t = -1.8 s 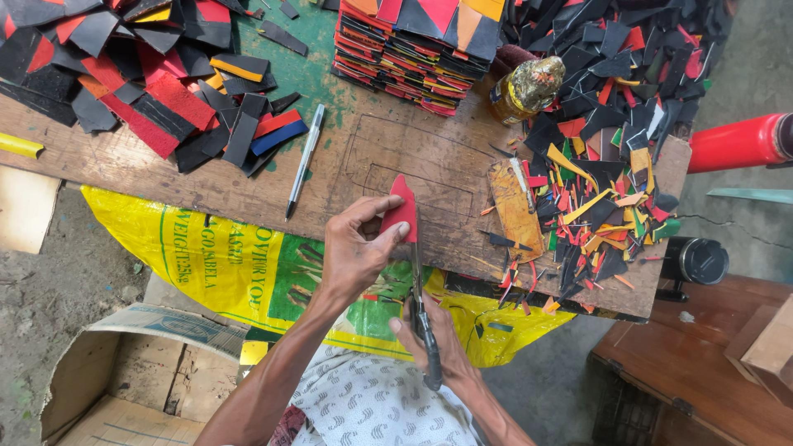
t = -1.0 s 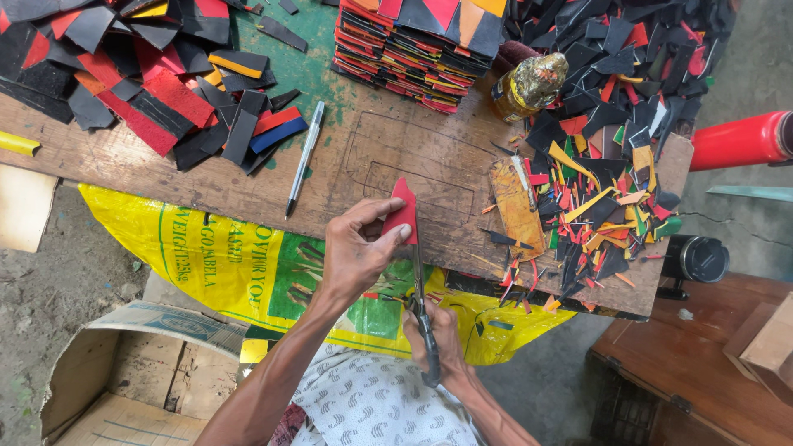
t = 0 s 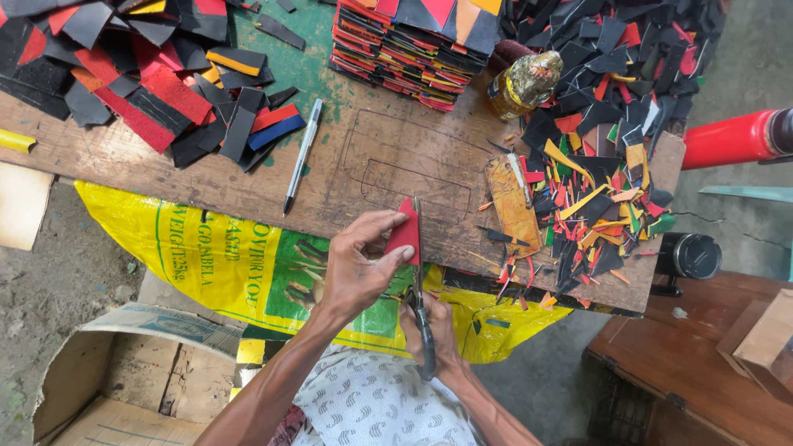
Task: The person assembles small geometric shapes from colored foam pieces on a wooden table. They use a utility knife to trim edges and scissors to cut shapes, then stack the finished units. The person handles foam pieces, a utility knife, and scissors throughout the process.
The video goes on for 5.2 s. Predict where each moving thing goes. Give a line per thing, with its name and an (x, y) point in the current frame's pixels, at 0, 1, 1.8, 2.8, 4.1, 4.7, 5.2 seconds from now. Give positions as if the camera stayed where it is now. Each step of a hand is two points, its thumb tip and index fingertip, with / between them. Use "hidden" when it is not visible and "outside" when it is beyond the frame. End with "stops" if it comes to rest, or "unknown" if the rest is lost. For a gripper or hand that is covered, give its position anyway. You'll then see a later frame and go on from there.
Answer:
red tapered foam piece: (405, 229) (384, 180) stops
black-handled scissors: (420, 301) (559, 234) (572, 251) stops
thin red foam sliver: hidden (411, 190) (435, 240) hidden (437, 241) stops
worn orange rectangular pad: (513, 206) (513, 206) (513, 206) (513, 206) (533, 191) (582, 173) (586, 178)
left hand: (410, 251)/(406, 215) (373, 211)/(384, 138) (367, 197)/(379, 136) (367, 197)/(374, 133) (363, 197)/(360, 178) (364, 195)/(361, 180) (368, 192)/(362, 181)
right hand: (405, 305)/(407, 312) (557, 251)/(570, 231) (442, 248)/(444, 242) (406, 202)/(413, 182) (532, 217)/(580, 187) (609, 184)/(615, 173) (618, 248)/(642, 242)

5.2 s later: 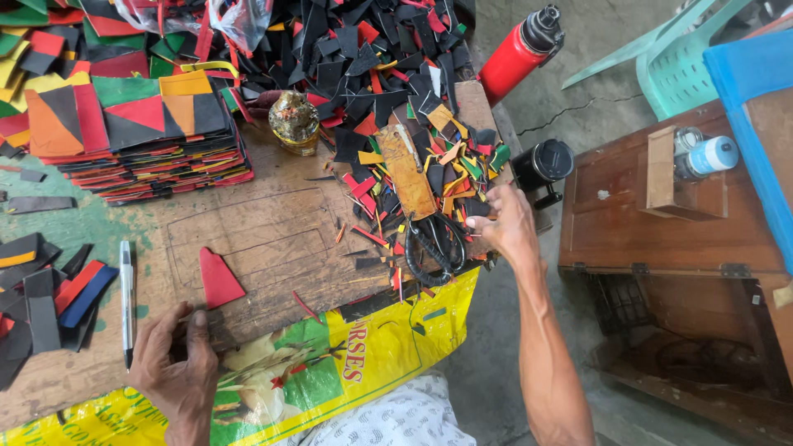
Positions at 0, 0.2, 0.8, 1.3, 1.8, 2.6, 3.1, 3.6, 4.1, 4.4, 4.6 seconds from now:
orange-red foam strip: (77, 286) (77, 286) (77, 286) (77, 286) (77, 286) outside (68, 317) (146, 300) (190, 317) (105, 347) (69, 324)
red foam strip: hidden hidden hidden hidden hidden (360, 196) (377, 173) (337, 238) (180, 317) (82, 351) (51, 348)
left hand: (197, 313)/(184, 307) (192, 315)/(180, 308) (190, 315)/(175, 306) (187, 316)/(174, 307) (136, 342)/(118, 338) outside (58, 322)/(42, 311) (131, 319)/(123, 295) (174, 349)/(175, 327) (74, 366)/(64, 354) outside
right hand: (475, 215)/(489, 199) (463, 218)/(482, 191) (419, 153)/(423, 129) (459, 128)/(469, 107) (281, 297)/(293, 298) (376, 193)/(371, 185) (386, 158)/(397, 149) (351, 245)/(355, 227) (202, 341)/(207, 310) (152, 325)/(147, 312) (116, 315)/(107, 304)

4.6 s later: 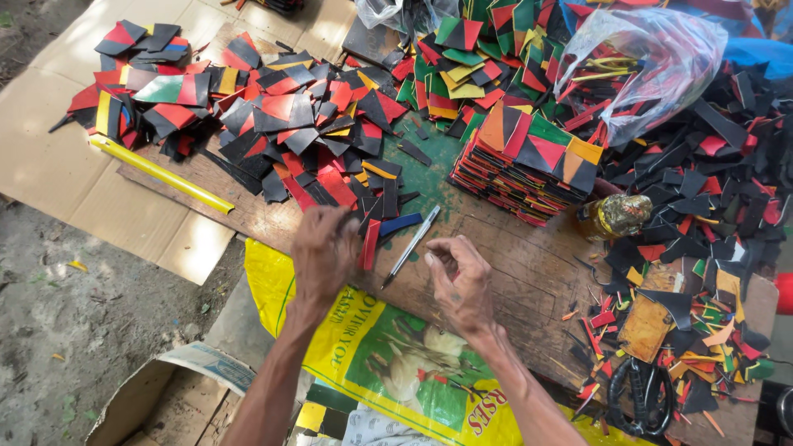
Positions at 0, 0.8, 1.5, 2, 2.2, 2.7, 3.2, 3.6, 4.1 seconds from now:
black tapered foam strip: hidden hidden (392, 160) (385, 178) (409, 222) (512, 296) (520, 300) (509, 296) (514, 291)
left hand: (354, 223)/(347, 208) (354, 190)/(353, 181) (366, 239)/(366, 225) (375, 194)/(358, 169) (401, 198)/(398, 185) (505, 271)/(512, 261) (468, 294)/(482, 271) (468, 296)/(482, 272) (468, 294)/(488, 275)
right hand: (430, 258)/(432, 247) (424, 230)/(422, 221) (410, 177)/(416, 174) (405, 198)/(413, 186) (420, 243)/(430, 218) (511, 324)/(520, 318) (505, 320)/(512, 293) (493, 316)/(500, 289) (497, 313)/(510, 281)

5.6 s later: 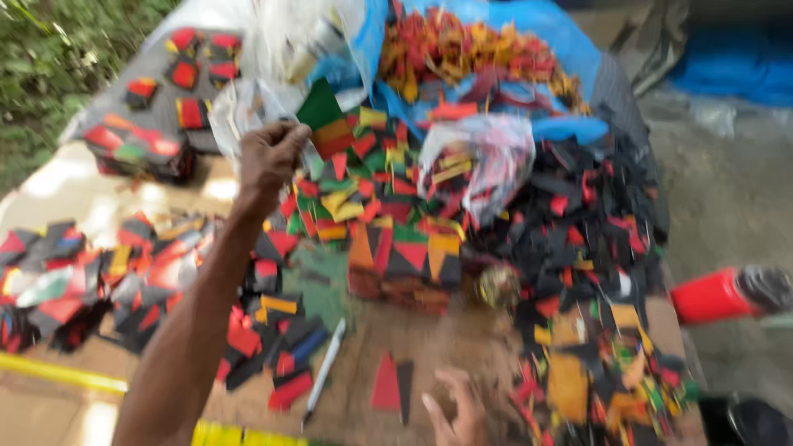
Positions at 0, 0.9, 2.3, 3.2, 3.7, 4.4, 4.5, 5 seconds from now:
red tapered foam piece: (385, 384) (385, 384) (362, 381) stops
black tapered foam strip: (405, 388) (405, 388) (382, 391) stops
green, yellow and red striped foam piece: (325, 119) (421, 377) (409, 373) (408, 375) (406, 375) (428, 371) (433, 374) (414, 386)
left hand: (306, 125)/(309, 131) (359, 391)/(352, 382) (382, 399)/(384, 358) (373, 393)/(375, 368) (376, 397)/(379, 369) stops
right hand: (431, 396)/(442, 375) outside/(421, 435) (406, 402)/(417, 374) (428, 418)/(432, 374) (408, 409)/(402, 356) (455, 400)/(455, 402) (460, 414)/(461, 389) (423, 420)/(419, 358)

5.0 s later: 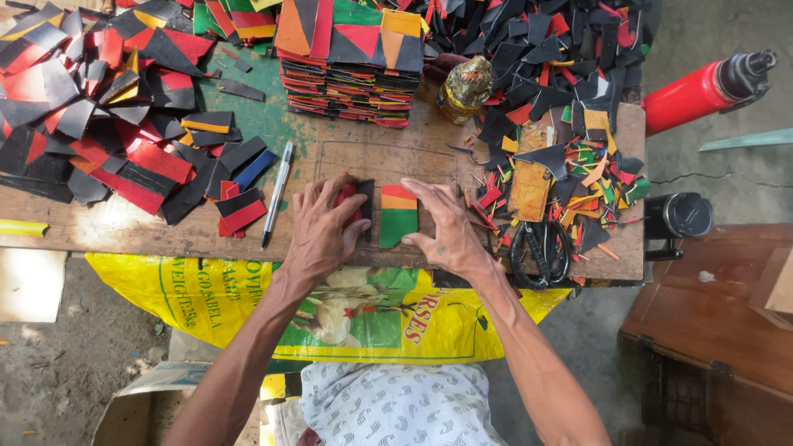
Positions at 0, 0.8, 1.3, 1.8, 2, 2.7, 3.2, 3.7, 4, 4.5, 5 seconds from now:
green, yellow and red striped foam piece: (398, 214) (390, 215) (394, 218) (419, 203) (414, 208) (395, 203) (392, 206) (391, 203) (392, 200) stops
right hand: (406, 244)/(404, 182) (422, 219)/(421, 176) (399, 202)/(410, 181) (435, 234)/(433, 186) (412, 243)/(403, 186) (394, 231)/(396, 177) (405, 222)/(397, 175) (421, 222)/(413, 201) (412, 223)/(410, 203) (410, 222)/(398, 212) (405, 228)/(381, 193)

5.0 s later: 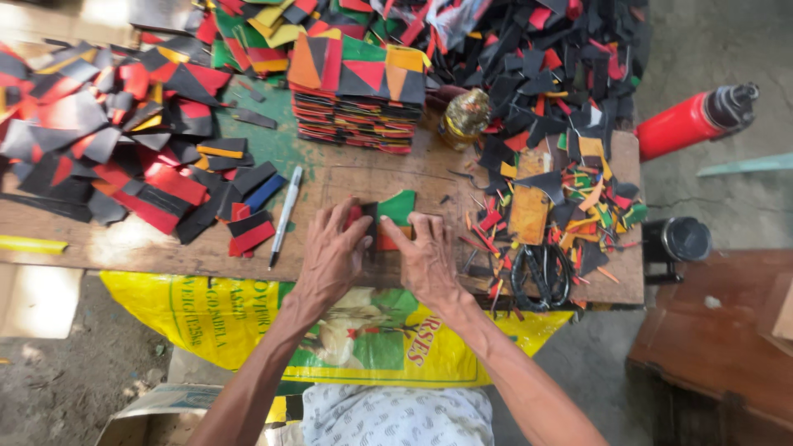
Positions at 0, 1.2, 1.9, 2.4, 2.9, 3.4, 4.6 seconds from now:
left hand: (365, 241)/(369, 217) (308, 273)/(306, 251) (312, 277)/(316, 266) (311, 278)/(313, 268) (307, 278)/(308, 268) (312, 286)/(312, 273) (183, 200)/(146, 178)
right hand: (407, 251)/(384, 217) (454, 210)/(456, 187) (457, 212)/(458, 192) (454, 207)/(457, 188) (450, 207)/(452, 187) (454, 214)/(454, 194) (446, 214)/(445, 196)

